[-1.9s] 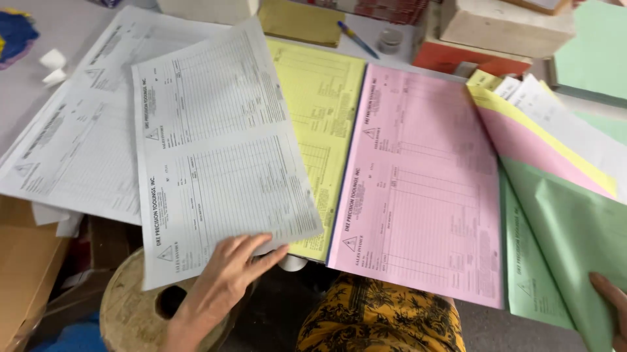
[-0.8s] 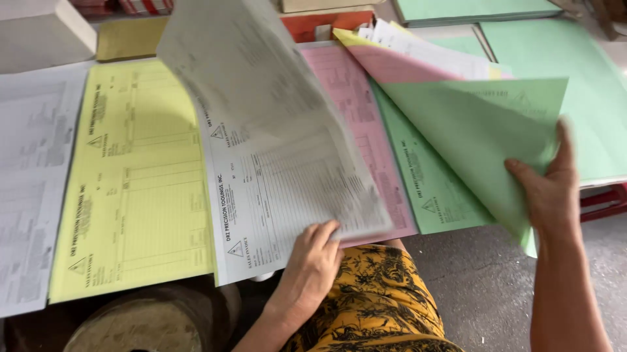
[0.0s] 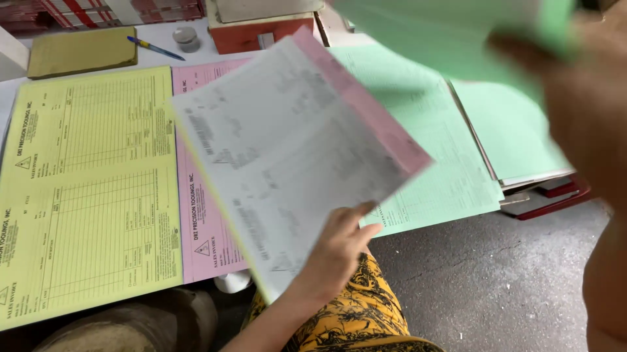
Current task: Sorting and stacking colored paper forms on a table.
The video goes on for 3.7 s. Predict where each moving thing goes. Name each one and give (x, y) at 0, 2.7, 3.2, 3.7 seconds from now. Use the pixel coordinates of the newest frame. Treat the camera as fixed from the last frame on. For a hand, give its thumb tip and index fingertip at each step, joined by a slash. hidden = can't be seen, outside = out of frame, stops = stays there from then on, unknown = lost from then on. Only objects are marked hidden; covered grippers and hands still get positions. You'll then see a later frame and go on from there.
thick bundle of collated colored forms: hidden hidden (400, 121) (413, 116)
white invoice sheet: hidden outside outside (213, 174)
yellow invoice sheet: (88, 191) (88, 191) (65, 187) (135, 159)
left hand: (362, 233)/(377, 223) (100, 310)/(106, 303) (93, 255)/(44, 253) (277, 256)/(275, 246)

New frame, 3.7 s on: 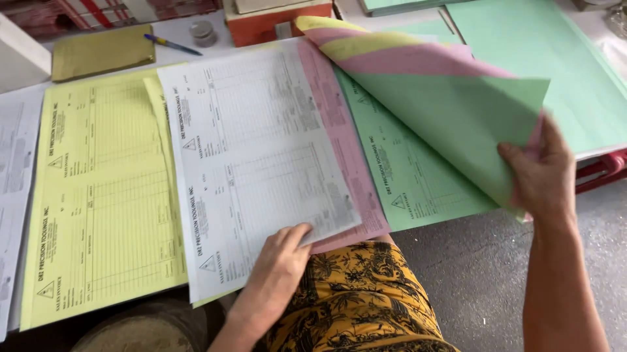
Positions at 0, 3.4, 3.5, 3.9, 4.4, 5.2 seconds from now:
thick bundle of collated colored forms: (446, 98) hidden hidden (422, 98) (418, 99) (473, 46)
white invoice sheet: (15, 186) outside (31, 223) (46, 184) (175, 163) (249, 110)
yellow invoice sheet: (98, 200) (98, 200) (98, 200) (65, 225) outside (269, 160)
pink invoice sheet: hidden (303, 146) (303, 146) (303, 146) (303, 146) (295, 185)
left hand: (311, 247)/(309, 237) (95, 299)/(108, 277) (143, 300)/(140, 280) (118, 281)/(111, 282) (255, 239)/(262, 220) (261, 223)/(252, 226)

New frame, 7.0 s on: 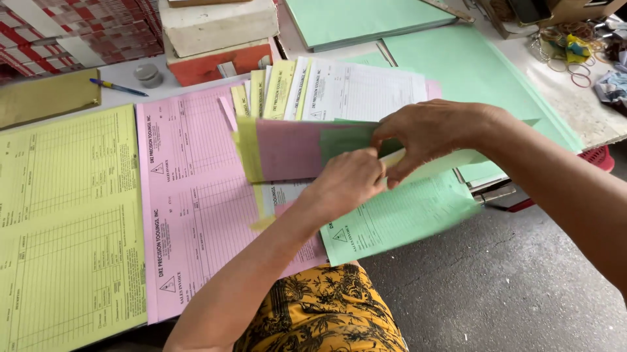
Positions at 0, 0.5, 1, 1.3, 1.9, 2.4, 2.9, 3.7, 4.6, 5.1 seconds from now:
thick bundle of collated colored forms: (353, 142) (364, 46) (335, 37) (311, 77) (281, 59) (280, 57) (268, 79) (403, 119) (485, 105) (465, 110)
left hand: (383, 189)/(373, 182) (296, 146)/(257, 118) (91, 40)/(98, 40) (110, 125)/(57, 75) (116, 99)/(86, 80) (69, 64)/(5, 29) (130, 121)/(50, 90) (330, 179)/(333, 159) (388, 243)/(377, 201) (372, 245)/(378, 201)
right hand: (391, 187)/(379, 155) (387, 10)/(362, 9) unknown

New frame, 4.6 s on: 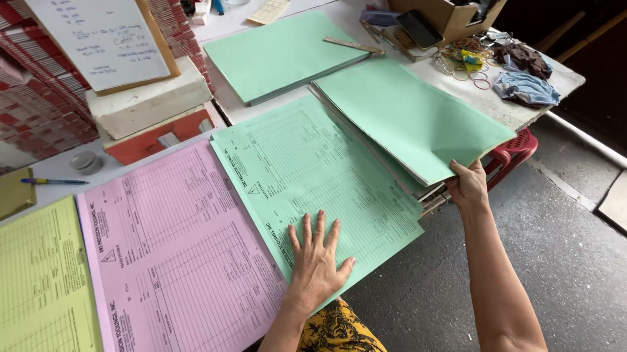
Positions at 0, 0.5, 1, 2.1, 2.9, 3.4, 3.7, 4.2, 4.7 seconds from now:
thick bundle of collated colored forms: (411, 112) (396, 120) stops
left hand: (352, 258)/(334, 221) (338, 263)/(335, 220) (336, 232)/(324, 207) (257, 105)/(238, 85) (250, 102)/(242, 88) (252, 102)/(242, 76) (231, 108)/(233, 98) outside outside
right hand: (454, 157)/(459, 146) (430, 171)/(470, 146) (363, 222)/(355, 205) (373, 57)/(372, 39) (372, 46)/(367, 45) (341, 43)/(330, 33) (272, 102)/(259, 95) (203, 270)/(181, 249) (225, 277)/(206, 275)

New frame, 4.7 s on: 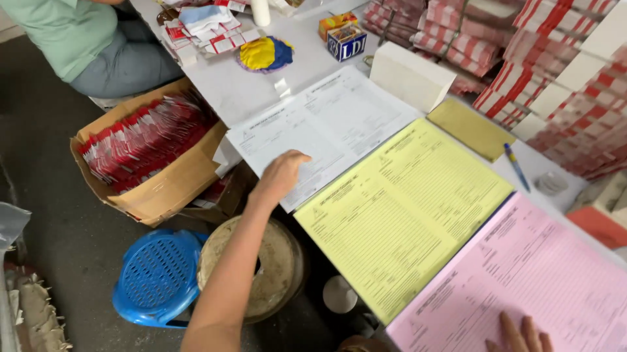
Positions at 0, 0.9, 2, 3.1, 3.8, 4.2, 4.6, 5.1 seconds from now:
white invoice sheet: (323, 132) (310, 122) (404, 209) (479, 293) (575, 341) outside outside outside
yellow invoice sheet: (402, 215) (402, 215) (402, 215) outside outside outside outside outside
pink invoice sheet: (519, 288) (519, 288) (519, 288) (519, 288) (436, 324) outside outside outside
white invoice sheet: hidden (285, 199) (285, 199) (379, 262) (459, 254) (454, 228) (488, 203) outside
yellow invoice sheet: hidden hidden hidden (373, 283) (403, 271) (377, 242) (393, 204) (426, 265)
left hand: (293, 162)/(307, 158) (261, 157)/(263, 146) (264, 185)/(270, 180) (352, 279)/(363, 268) (349, 268)/(343, 259) (340, 248)/(332, 246) (340, 230)/(336, 223) outside
right hand: (488, 340)/(490, 324) (442, 331)/(445, 310) (348, 282)/(357, 267) outside outside outside outside outside

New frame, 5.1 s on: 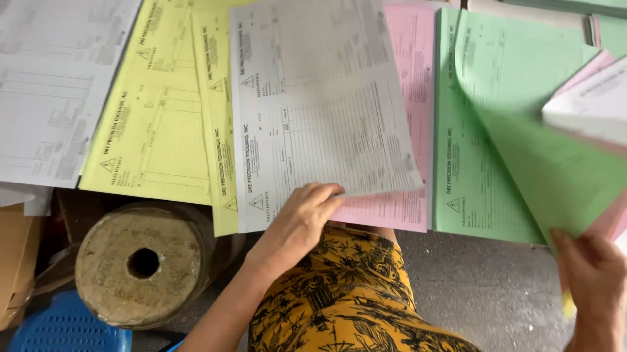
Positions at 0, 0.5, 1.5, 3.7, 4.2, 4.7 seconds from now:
white invoice sheet: (593, 103) (578, 154) hidden hidden hidden hidden
yellow invoice sheet: outside (604, 178) hidden hidden hidden (525, 63)
pink invoice sheet: (588, 73) (480, 250) hidden hidden hidden hidden
white invoice sheet: (318, 112) (337, 121) hidden hidden hidden hidden
yellow invoice sheet: (216, 127) (243, 119) hidden hidden hidden hidden
white invoice sheet: (54, 88) (54, 88) hidden (59, 77) (53, 77) (71, 95)
green invoice sheet: (529, 156) (538, 104) hidden hidden hidden (526, 144)
pink invoice sheet: (411, 117) (411, 117) (498, 54) hidden hidden hidden
left hand: (335, 210)/(345, 200) (336, 220)/(334, 218) (474, 245)/(485, 226) (2, 179)/outside outside (56, 172)/(43, 168)
right hand: (552, 238)/(558, 239) (479, 184)/(461, 166) (618, 91)/(626, 48) unknown

